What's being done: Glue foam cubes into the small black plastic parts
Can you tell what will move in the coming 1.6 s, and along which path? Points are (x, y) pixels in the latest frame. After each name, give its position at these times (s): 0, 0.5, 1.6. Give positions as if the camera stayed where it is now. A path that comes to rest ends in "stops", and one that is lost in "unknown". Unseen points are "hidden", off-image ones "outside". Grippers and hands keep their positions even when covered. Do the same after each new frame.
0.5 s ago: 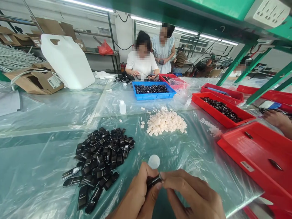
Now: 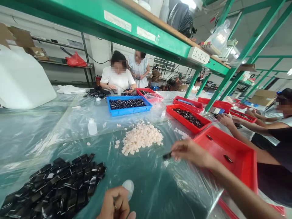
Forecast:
translucent glue bottle: (128, 189) (128, 189) (135, 169)

